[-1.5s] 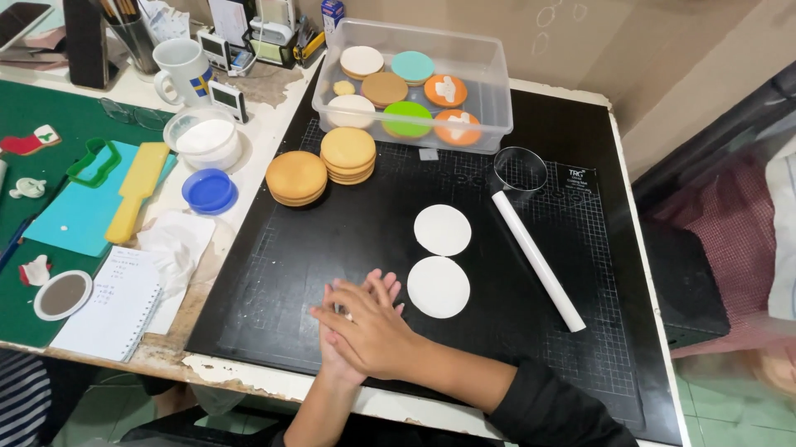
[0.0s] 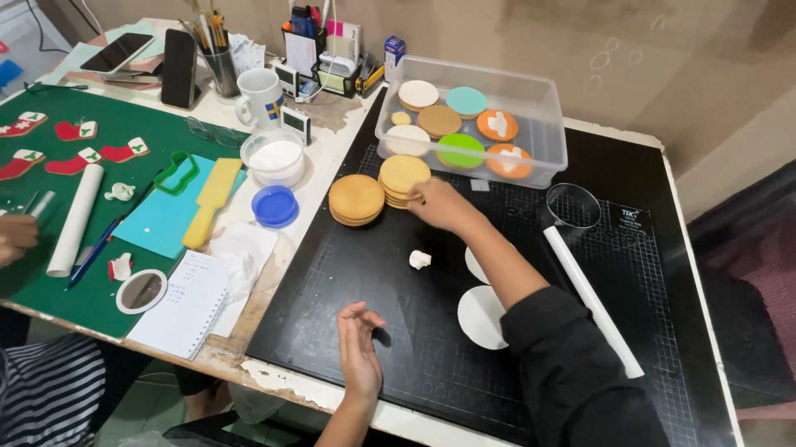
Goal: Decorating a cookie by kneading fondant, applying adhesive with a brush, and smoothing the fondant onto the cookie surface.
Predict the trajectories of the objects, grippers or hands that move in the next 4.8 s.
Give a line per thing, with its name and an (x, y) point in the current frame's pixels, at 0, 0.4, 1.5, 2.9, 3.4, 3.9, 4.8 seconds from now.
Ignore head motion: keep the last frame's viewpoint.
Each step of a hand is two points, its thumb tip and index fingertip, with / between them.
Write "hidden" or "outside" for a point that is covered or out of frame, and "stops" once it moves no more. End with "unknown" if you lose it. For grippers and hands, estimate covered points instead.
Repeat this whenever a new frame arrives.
plain round cookie: (404, 173) (396, 171) (391, 355) (271, 381) (254, 382) (283, 410) (262, 328)
left hand: (347, 322)/(365, 308) (345, 319)/(360, 305) (338, 343)/(395, 294) (230, 380)/(265, 333) (198, 389)/(236, 335) (227, 413)/(270, 357) (200, 344)/(238, 281)
right hand: (406, 211)/(404, 203) (375, 179)/(407, 163) (405, 412)/(409, 331) (296, 410)/(301, 406) (331, 389)/(346, 397) outside outside

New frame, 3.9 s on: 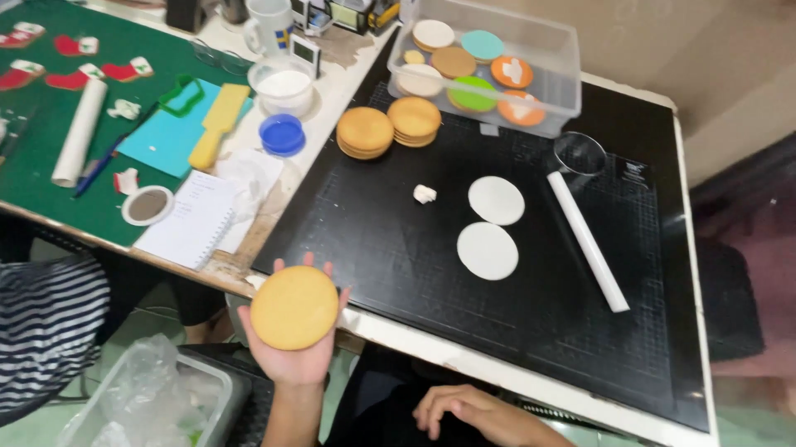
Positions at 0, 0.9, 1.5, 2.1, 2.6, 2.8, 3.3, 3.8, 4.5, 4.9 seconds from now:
plain round cookie: (295, 308) (278, 223) (297, 116) (329, 113) (355, 126) (347, 117) (332, 121) (271, 114) (288, 221) (342, 271)
black-handled brush with orange bristles: hidden hidden hidden hidden hidden outside outside outside (409, 115) (389, 103)
gray and yellow cloth: hidden (518, 428) (596, 274) stops
left hand: (241, 307)/(281, 263) (219, 231)/(255, 178) (252, 111)/(279, 83) (296, 114)/(331, 92) (329, 127)/(354, 113) (321, 120)/(353, 99) (300, 121)/(335, 98) (226, 99)/(263, 73) (232, 219)/(262, 179) (291, 259)/(328, 225)
right hand: (449, 408)/(433, 434) outside/(509, 415) (481, 126)/(473, 114) outside outside outside outside outside (367, 112)/(359, 85) (374, 103)/(370, 103)

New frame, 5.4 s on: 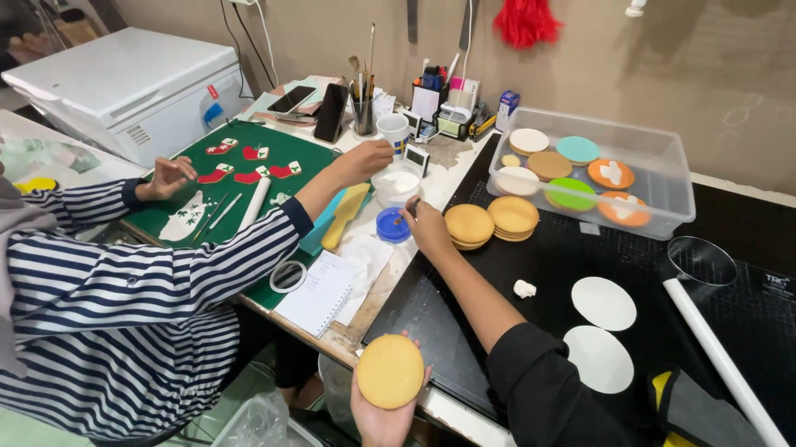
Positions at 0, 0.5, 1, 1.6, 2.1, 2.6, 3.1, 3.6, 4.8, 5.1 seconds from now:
plain round cookie: (389, 370) (380, 366) (387, 348) (425, 295) (463, 363) (315, 364) (452, 404) (493, 398) (509, 397) (510, 398)
black-handled brush with orange bristles: (410, 209) (411, 212) (425, 217) (482, 312) (542, 441) (438, 431) outside outside (566, 413) (562, 405)
left hand: (357, 361)/(387, 337) (345, 363)/(372, 338) (348, 346)/(378, 319) (393, 287)/(418, 265) (432, 345)/(466, 321) (300, 366)/(325, 329) (419, 384)/(449, 357) (462, 374)/(497, 351) (478, 367)/(518, 354) (479, 365)/(520, 355)
right hand: (401, 208)/(406, 211) (402, 212)/(409, 215) (421, 212)/(420, 218) (476, 306)/(473, 298) outside/(535, 443) outside/(455, 438) outside outside (597, 403)/(588, 406) (591, 397)/(581, 400)

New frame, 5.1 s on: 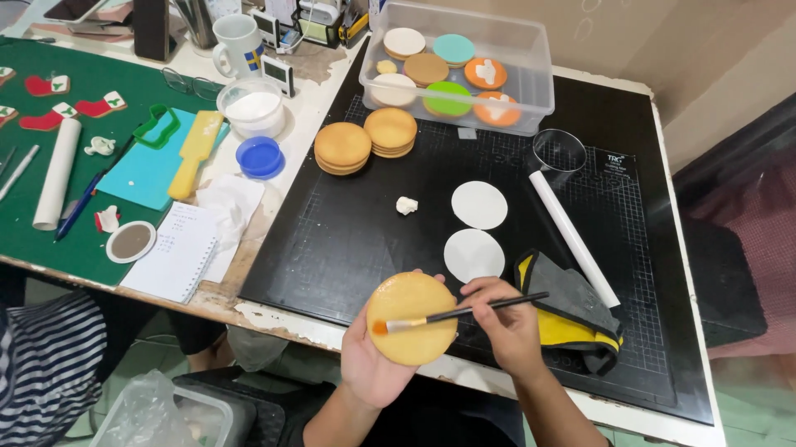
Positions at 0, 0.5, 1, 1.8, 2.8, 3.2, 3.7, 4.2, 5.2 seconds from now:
plain round cookie: (412, 318) (371, 304) (238, 309) (219, 312) (357, 287) (364, 289) (374, 294) (384, 301) (404, 313)
black-handled brush with orange bristles: (460, 312) (522, 303) (345, 201) (294, 158) (473, 325) (453, 376) (479, 297) (428, 311) (456, 306)
left hand: (377, 294)/(418, 273) (330, 285)/(376, 260) (188, 334)/(209, 293) (174, 340)/(186, 307) (308, 286)/(334, 252) (315, 289)/(341, 253) (311, 293)/(359, 260) (315, 293)/(379, 272) (331, 292)/(401, 276)
right hand: (485, 298)/(477, 302) (525, 312)/(519, 309) (341, 210)/(338, 205) (293, 160)/(285, 159) (488, 340)/(474, 329) (479, 389)/(465, 373) (507, 296)/(495, 295) (459, 293)/(446, 302) (492, 287)/(479, 293)

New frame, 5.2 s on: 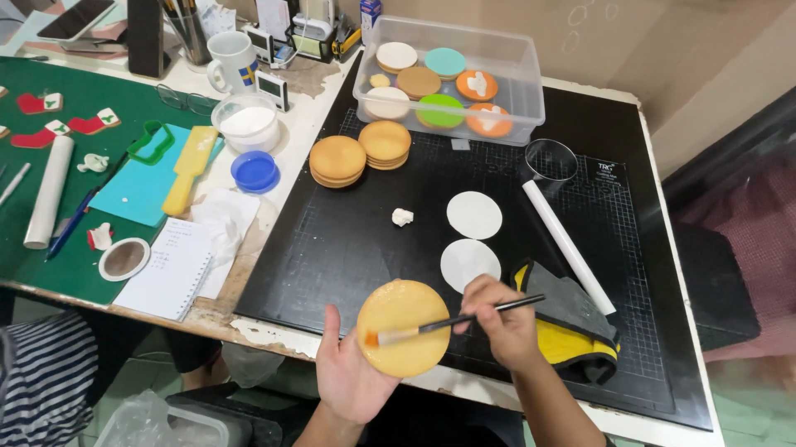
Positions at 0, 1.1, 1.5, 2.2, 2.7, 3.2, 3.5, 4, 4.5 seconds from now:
plain round cookie: (403, 328) (366, 310) (390, 313) (402, 325) (355, 330) (269, 365) (265, 359) (280, 346) (322, 292)
black-handled brush with orange bristles: (455, 320) (474, 396) (449, 391) (435, 378) (430, 275) (282, 173) (289, 169) (294, 180) (385, 206)
left hand: (330, 308)/(399, 290) (292, 312)/(353, 282) (312, 306)/(379, 278) (324, 313)/(393, 284) (282, 334)/(344, 303) (183, 401)/(243, 349) (184, 391)/(245, 340) (201, 373)/(257, 326) (251, 307)/(305, 272)
right hand: (490, 301)/(478, 307) (498, 416)/(483, 400) (483, 413)/(470, 398) (467, 401)/(453, 385) (437, 289)/(426, 283) (279, 178)/(271, 172) (288, 173)/(282, 169) (296, 184)/(289, 179) (411, 193)/(397, 200)

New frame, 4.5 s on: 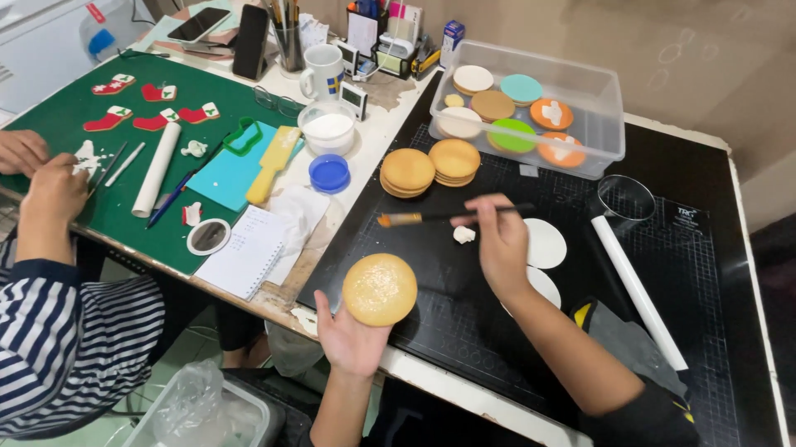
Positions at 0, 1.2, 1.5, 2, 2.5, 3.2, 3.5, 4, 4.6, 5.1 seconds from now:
plain round cookie: (379, 289) (454, 339) (461, 343) (440, 323) (456, 328) (471, 330) (465, 326) (467, 333) (397, 298) (261, 331)
black-handled brush with orange bristles: (455, 215) (538, 378) (546, 397) (554, 400) (523, 374) (513, 370) (501, 396) (528, 361) (499, 373) (366, 234)
left hand: (315, 292)/(365, 268) (383, 309)/(453, 297) (391, 310)/(461, 300) (370, 305)/(438, 293) (382, 303)/(451, 291) (396, 302)/(466, 289) (391, 301)/(461, 287) (394, 303)/(465, 291) (332, 303)/(380, 275) (208, 365)/(235, 317)
right hand: (484, 205)/(468, 211) (575, 406)/(551, 391) (587, 404)/(558, 397) (597, 421)/(571, 408) (564, 405)/(545, 391) (550, 404)/(533, 389) (536, 417)/(522, 401) (548, 402)/(536, 383) (521, 404)/(507, 387) (369, 251)/(364, 248)

